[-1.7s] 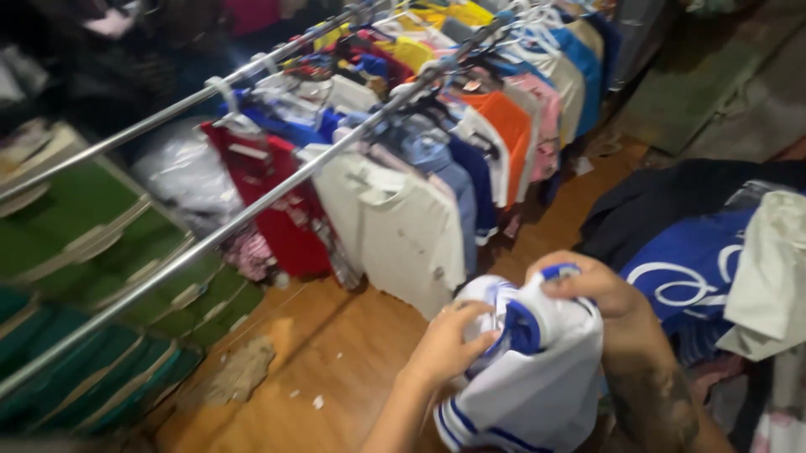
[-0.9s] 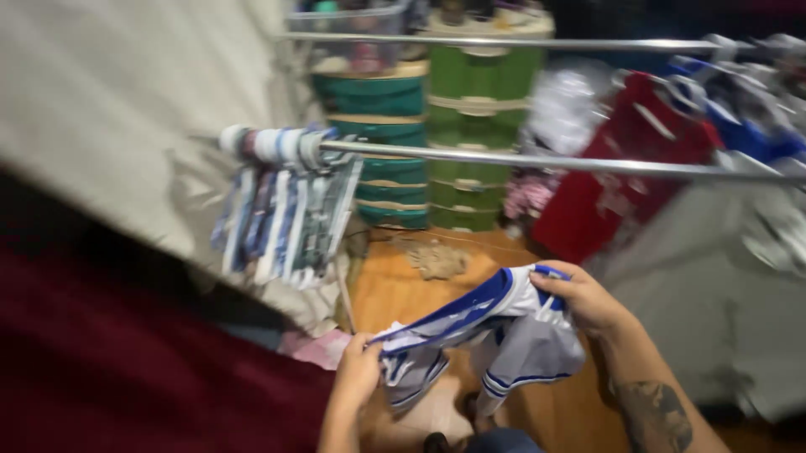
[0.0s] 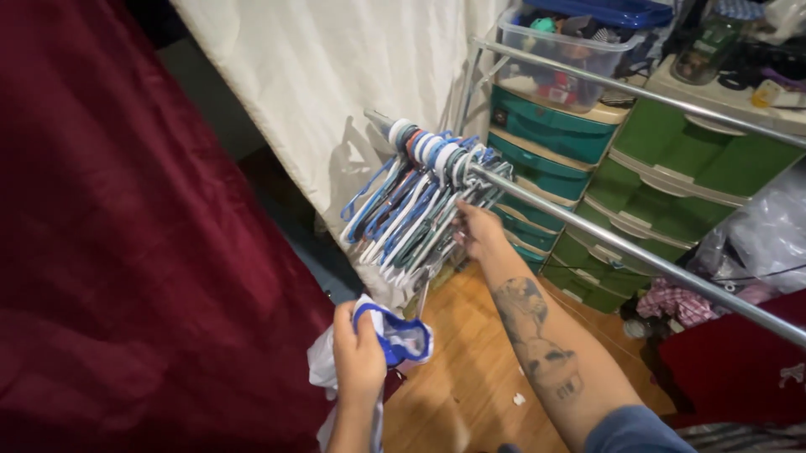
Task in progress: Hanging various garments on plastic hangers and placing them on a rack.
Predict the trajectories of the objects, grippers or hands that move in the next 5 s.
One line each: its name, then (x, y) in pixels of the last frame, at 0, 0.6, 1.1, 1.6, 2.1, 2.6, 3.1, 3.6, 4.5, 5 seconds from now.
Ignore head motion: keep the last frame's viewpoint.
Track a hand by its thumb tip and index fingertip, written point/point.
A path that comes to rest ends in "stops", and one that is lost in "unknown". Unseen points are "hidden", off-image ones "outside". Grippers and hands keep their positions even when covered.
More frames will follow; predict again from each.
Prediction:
white and blue numbered jersey: (384, 346) (410, 408) outside outside outside outside outside outside outside outside
black plastic hanger: (453, 226) (551, 365) (509, 408) outside outside outside outside outside outside outside
left hand: (364, 313)/(365, 307) (388, 329)/(390, 332) (437, 341)/(442, 343) (481, 405)/(482, 390) (493, 418)/(508, 373) outside outside outside outside outside
right hand: (458, 203)/(461, 206) (600, 375)/(573, 386) (554, 443)/outside outside outside outside outside outside outside outside

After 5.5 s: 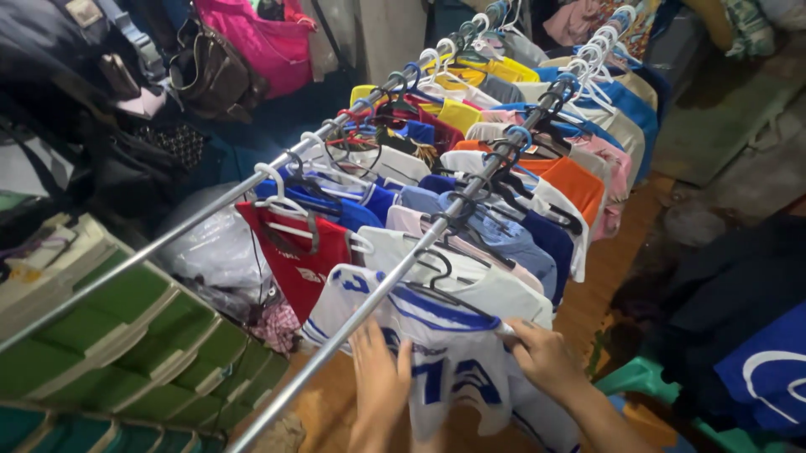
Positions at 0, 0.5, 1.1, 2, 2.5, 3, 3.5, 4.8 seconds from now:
white and blue numbered jersey: (441, 359) (420, 344) (413, 295) stops
black plastic hanger: (435, 289) (431, 281) hidden hidden hidden hidden (417, 264) (417, 264)
cream shirt: hidden hidden outside outside outside outside outside (285, 438)
left hand: (408, 340)/(368, 307) (449, 412)/(436, 382) (731, 406)/(717, 367) outside outside (750, 432)/(763, 405) outside (276, 430)/(273, 427)
right hand: (515, 341)/(502, 319) (486, 341)/(488, 320) outside outside outside (805, 380)/(733, 380) outside/(553, 446) (319, 317)/(316, 314)

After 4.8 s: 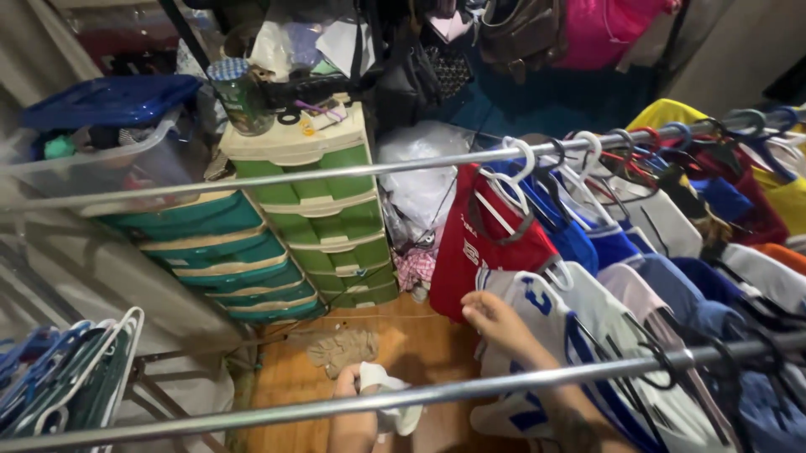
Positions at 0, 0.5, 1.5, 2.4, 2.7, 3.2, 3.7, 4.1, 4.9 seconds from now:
cream shirt: (388, 396) (327, 441) outside outside outside outside outside outside outside
white plastic hanger: (101, 371) (101, 371) (154, 409) outside outside outside outside outside outside
left hand: (377, 375)/(375, 368) (296, 419)/(298, 412) outside outside outside outside outside outside outside
right hand: (466, 311)/(463, 305) (349, 413)/(347, 412) (173, 415)/(171, 405) outside outside outside outside outside outside

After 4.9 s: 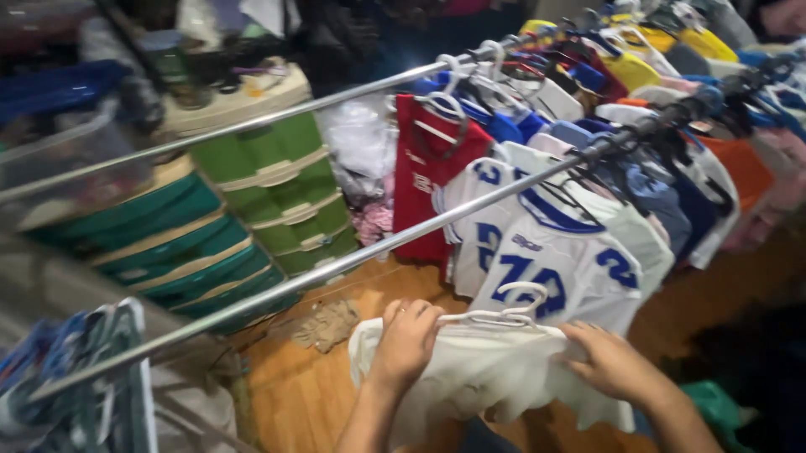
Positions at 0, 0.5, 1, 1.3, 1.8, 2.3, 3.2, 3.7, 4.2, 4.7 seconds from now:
cream shirt: (485, 371) (471, 326) (416, 183) (407, 183) (396, 177) stops
white plastic hanger: (504, 317) (465, 265) (422, 108) (419, 120) hidden hidden hidden hidden hidden (407, 86)
blue shirt with white lettering: hidden hidden hidden hidden hidden outside outside outside outside (738, 376)
left hand: (440, 324)/(442, 314) (432, 273)/(426, 255) (401, 314)/(390, 299) (399, 343)/(383, 331) (473, 330)/(454, 311) (686, 412)/(680, 373) outside outside outside (671, 358)/(666, 345)
right hand: (549, 350)/(549, 327) (518, 301)/(515, 300) (457, 149)/(452, 149) (445, 168)/(445, 157) (533, 318)/(528, 304) outside/(801, 441) outside outside outside (734, 386)/(705, 338)

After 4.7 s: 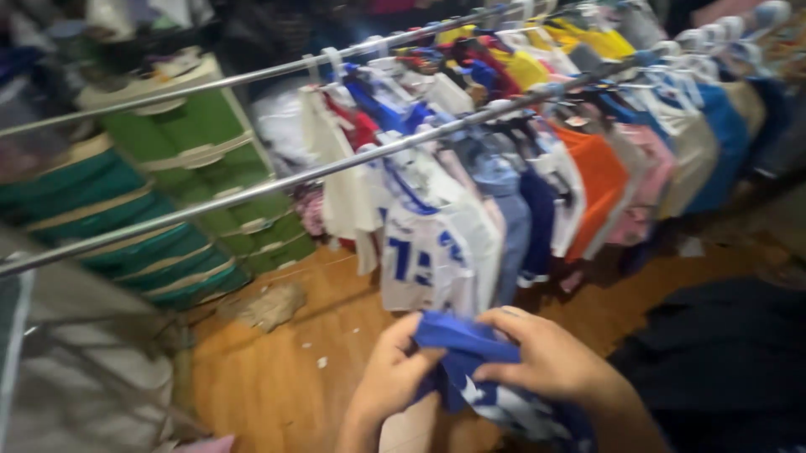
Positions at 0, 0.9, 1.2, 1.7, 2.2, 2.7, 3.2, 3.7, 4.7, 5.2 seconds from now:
blue shirt with white lettering: (485, 371) (134, 425) (73, 440) (29, 432) outside outside outside (145, 405) (336, 310) (347, 314)
gray-green plastic hanger: hidden outside outside outside outside (198, 326) (213, 331) (269, 342) (409, 265) (380, 282)
left hand: (447, 353)/(452, 341) outside outside outside outside (28, 430)/(38, 427) (81, 399)/(95, 392) (117, 371)/(134, 367) (288, 311)/(289, 311) (345, 298)/(335, 293)
right hand: (482, 380)/(477, 335) (206, 369)/(225, 361) (112, 365)/(132, 358) (54, 368)/(77, 354) outside (191, 302)/(195, 334) (206, 314)/(184, 354) (261, 320)/(276, 342) (386, 252)/(403, 268) (378, 278)/(388, 284)

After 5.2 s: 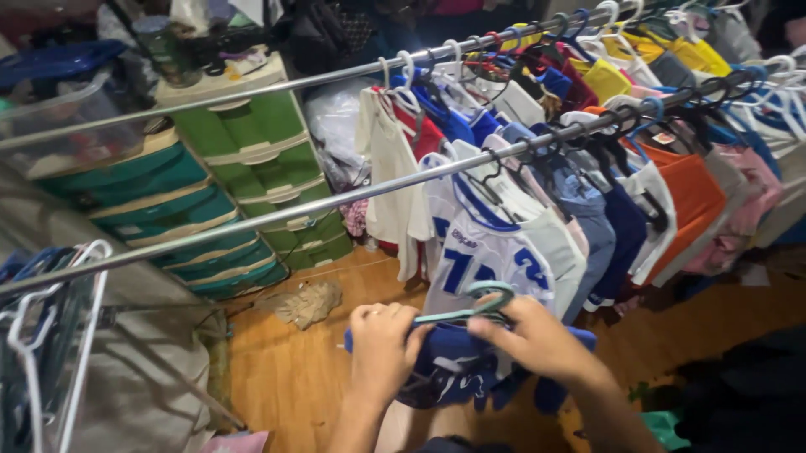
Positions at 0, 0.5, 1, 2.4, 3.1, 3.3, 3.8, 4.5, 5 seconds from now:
blue shirt with white lettering: (460, 362) (450, 340) (423, 275) hidden hidden (420, 251) stops
gray-green plastic hanger: (460, 312) (454, 269) (449, 217) hidden hidden hidden hidden hidden hidden
black shirt with gray print: (749, 390) (749, 390) (749, 390) (773, 422) outside (774, 349) (641, 431) (351, 384) (152, 410)
left hand: (431, 330)/(419, 323) (416, 267)/(415, 252) (429, 314)/(421, 292) outside/(714, 429) (701, 399)/(690, 369) (673, 351)/(667, 336) (568, 377)/(548, 361) (295, 374)/(307, 357) (140, 418)/(141, 412)
right hand: (476, 315)/(480, 320) (510, 340)/(510, 338) (475, 269)/(478, 271) outside outside outside (729, 444)/(721, 428) (421, 356)/(432, 340) (254, 330)/(245, 324)

